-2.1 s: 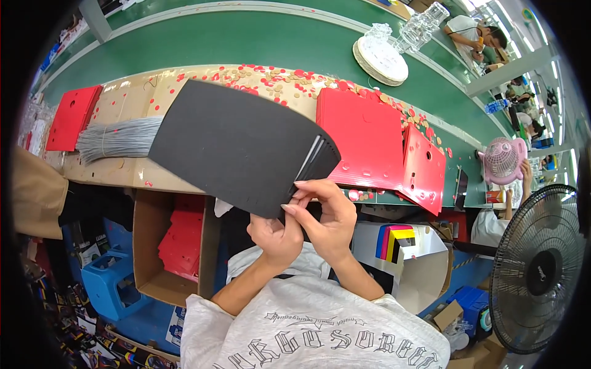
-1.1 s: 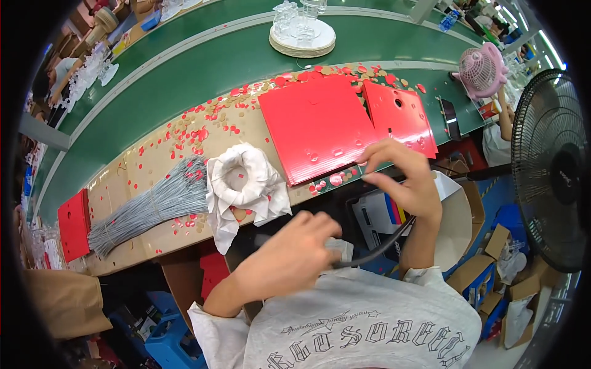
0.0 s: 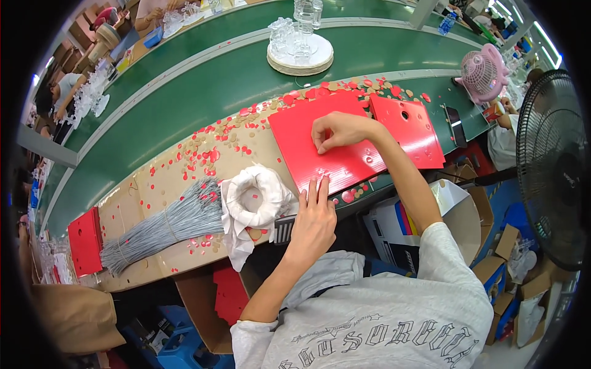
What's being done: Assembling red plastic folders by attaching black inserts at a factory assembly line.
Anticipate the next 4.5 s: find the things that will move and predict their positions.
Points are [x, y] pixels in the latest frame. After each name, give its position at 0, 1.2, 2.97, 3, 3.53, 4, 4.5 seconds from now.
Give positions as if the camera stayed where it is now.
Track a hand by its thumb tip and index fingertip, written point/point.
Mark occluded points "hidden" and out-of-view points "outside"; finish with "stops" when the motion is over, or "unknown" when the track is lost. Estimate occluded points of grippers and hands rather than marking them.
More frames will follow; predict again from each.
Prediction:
black foam adhesive pad sheet: [332, 212] [336, 213] [342, 207] [342, 214] [362, 232] [346, 238] [342, 245]
red glossy sheet with holes: [325, 143] [325, 143] [331, 130] [337, 121] [408, 135] [415, 141] [407, 135]
small black foam pad: [319, 152] [316, 163] [313, 156] [316, 150] [401, 144] stops
left hand: [325, 217]/[323, 206] [326, 214]/[324, 205] [329, 217]/[325, 207] [330, 220]/[326, 212] [334, 247]/[330, 238] [316, 240]/[312, 230] [316, 237]/[318, 233]
right hand: [322, 150]/[320, 145] [318, 138]/[316, 117] [329, 99]/[324, 84] [337, 91]/[334, 77] [413, 109]/[410, 102] [378, 118]/[375, 109] [333, 240]/[329, 230]

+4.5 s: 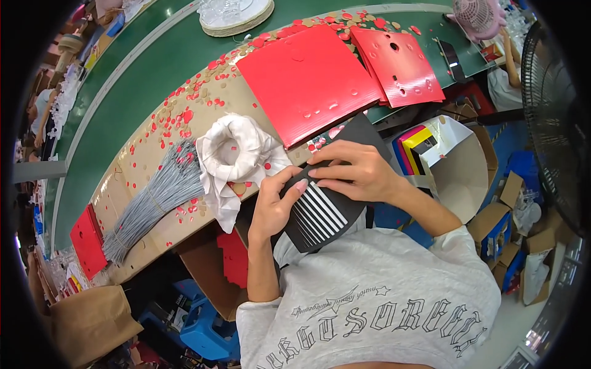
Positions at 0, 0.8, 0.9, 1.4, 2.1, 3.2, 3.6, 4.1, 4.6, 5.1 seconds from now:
black foam adhesive pad sheet: [334, 189] [330, 188] [336, 183] [324, 161] [324, 159] [324, 157] [325, 158] [326, 157] [329, 154] [333, 149]
small black foam pad: hidden [320, 153] [318, 124] [295, 101] stops
left hand: [304, 183]/[306, 178] [311, 183]/[309, 176] [316, 185]/[313, 175] [309, 162]/[307, 151] [310, 160]/[306, 149] [310, 159]/[306, 150] [310, 159]/[307, 150] [310, 160]/[306, 150] [313, 158]/[308, 150] [315, 159]/[310, 140]
right hand: [323, 184]/[316, 173] [329, 150]/[325, 147] [323, 126]/[320, 122] [303, 104]/[302, 99] [304, 105]/[301, 98] [299, 101]/[302, 96] [296, 99]/[301, 96] [297, 92]/[295, 80] [305, 71]/[299, 59] [300, 66]/[300, 56]

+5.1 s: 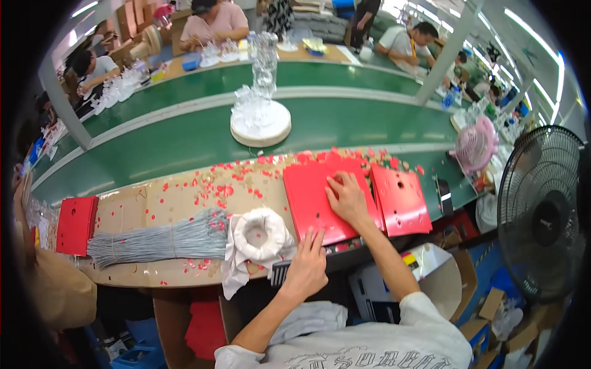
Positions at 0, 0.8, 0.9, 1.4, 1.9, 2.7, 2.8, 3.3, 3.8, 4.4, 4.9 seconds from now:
black foam adhesive pad sheet: [334, 261] [332, 262] [331, 262] [334, 262] [338, 261] [336, 261] [341, 262] [352, 272] [329, 280] stops
red glossy sheet with holes: [330, 200] [330, 200] [330, 200] [325, 198] [333, 197] [335, 197] [341, 196] [382, 163] [393, 200] [399, 200] [399, 200]
small black foam pad: [318, 216] [318, 216] [318, 216] [315, 210] [319, 213] [318, 215] [325, 215] [364, 164] [389, 207] stops
left hand: [319, 266]/[318, 249] [317, 264]/[315, 251] [318, 264]/[316, 251] [319, 260]/[317, 243] [322, 262]/[320, 246] [324, 264]/[321, 250] [327, 263]/[323, 250] [313, 286]/[314, 278] [298, 279]/[299, 271] [297, 271]/[298, 270] [304, 271]/[303, 272]
right hand: [326, 189]/[328, 180] [318, 187]/[320, 169] [318, 186]/[320, 169] [328, 171]/[324, 158] [331, 169]/[329, 148] [340, 165]/[337, 149] [344, 164]/[342, 148] [391, 128]/[385, 110] [400, 177]/[393, 158] [318, 276]/[314, 268] [323, 278]/[318, 270]

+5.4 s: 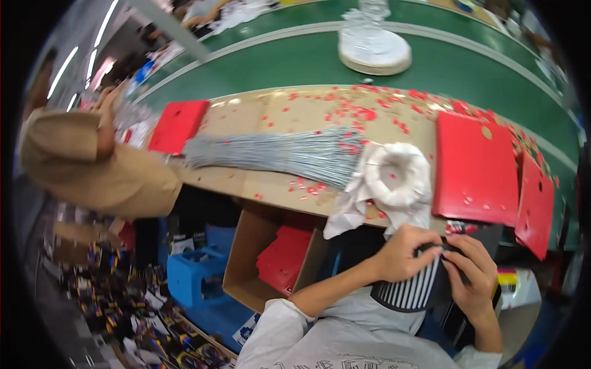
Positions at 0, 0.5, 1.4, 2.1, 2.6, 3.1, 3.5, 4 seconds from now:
black foam adhesive pad sheet: [439, 275] [431, 276] [434, 281] [449, 244] stops
small black foam pad: hidden hidden [442, 263] [456, 179] stops
left hand: [436, 253]/[435, 248] [441, 251]/[436, 252] [436, 256]/[434, 256] [442, 239]/[442, 227] [448, 235]/[448, 220] stops
right hand: [447, 263]/[449, 252] [448, 263]/[454, 255] [447, 268]/[451, 259] [461, 181]/[462, 177] [471, 165]/[471, 150] [474, 152]/[476, 136] [474, 134]/[473, 118] [477, 128]/[483, 107]

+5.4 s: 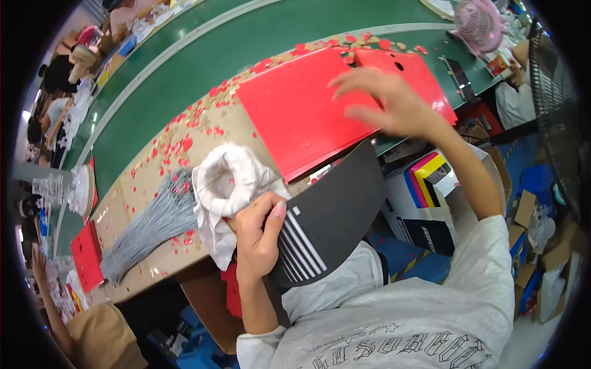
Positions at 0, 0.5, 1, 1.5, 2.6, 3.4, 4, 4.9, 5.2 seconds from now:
black foam adhesive pad sheet: [328, 217] [324, 231] [325, 230] [329, 220] [331, 205] [331, 205] [332, 207] [335, 227] [329, 226]
red glossy sheet with holes: [309, 111] [309, 111] [309, 111] [309, 111] [309, 111] [309, 111] [304, 96] [410, 87] [410, 89]
small black foam pad: hidden hidden [315, 214] [316, 219] [293, 129] [293, 129] [288, 126] [395, 91] [395, 93]
left hand: [279, 205]/[280, 213] [293, 212]/[293, 208] [302, 209]/[304, 209] [294, 215]/[296, 216] [315, 185]/[310, 183] [318, 186]/[313, 185] [316, 186]/[311, 187] [274, 212]/[281, 217] [271, 207]/[281, 217]
right hand: [355, 112]/[346, 97] [323, 220]/[314, 212] [328, 219]/[319, 213] [323, 216]/[322, 209] [293, 115]/[290, 106] [303, 84]/[298, 61] [296, 55]/[287, 34] [406, 65]/[404, 52] [402, 64]/[396, 49]

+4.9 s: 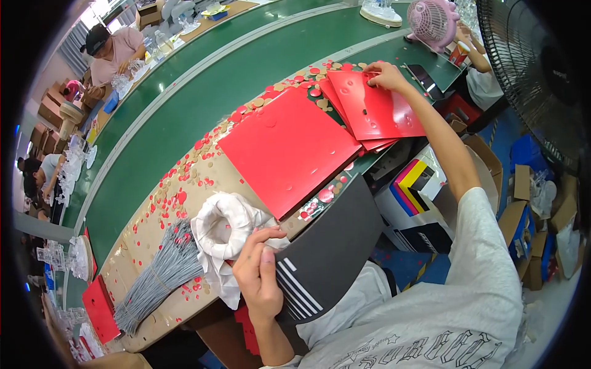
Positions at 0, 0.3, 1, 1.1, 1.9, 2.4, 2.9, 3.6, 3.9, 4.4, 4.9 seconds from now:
black foam adhesive pad sheet: [328, 254] [322, 254] [314, 247] [314, 248] [323, 241] [306, 251] [310, 243] [311, 245] [309, 247] [304, 251] [307, 255]
red glossy sheet with holes: [288, 149] [288, 149] [288, 149] [288, 149] [288, 149] [288, 149] [288, 149] [288, 149] [288, 149] [293, 152] [290, 108]
small black foam pad: hidden hidden hidden hidden [317, 250] [281, 174] [280, 175] [282, 174] [282, 174] [285, 174] [282, 135]
left hand: [269, 251]/[278, 254] [266, 247]/[277, 254] [268, 235]/[276, 252] [274, 235]/[280, 252] [281, 236]/[285, 247] [312, 218]/[305, 219] stops
right hand: [369, 84]/[365, 72] [365, 84]/[357, 71] [316, 260]/[301, 252] [316, 258]/[307, 250] [317, 241]/[317, 233] [280, 174]/[283, 170] [277, 163]/[273, 153] [275, 144]/[265, 125] [269, 138]/[259, 116] [274, 116]/[262, 103] [292, 53]/[291, 37]

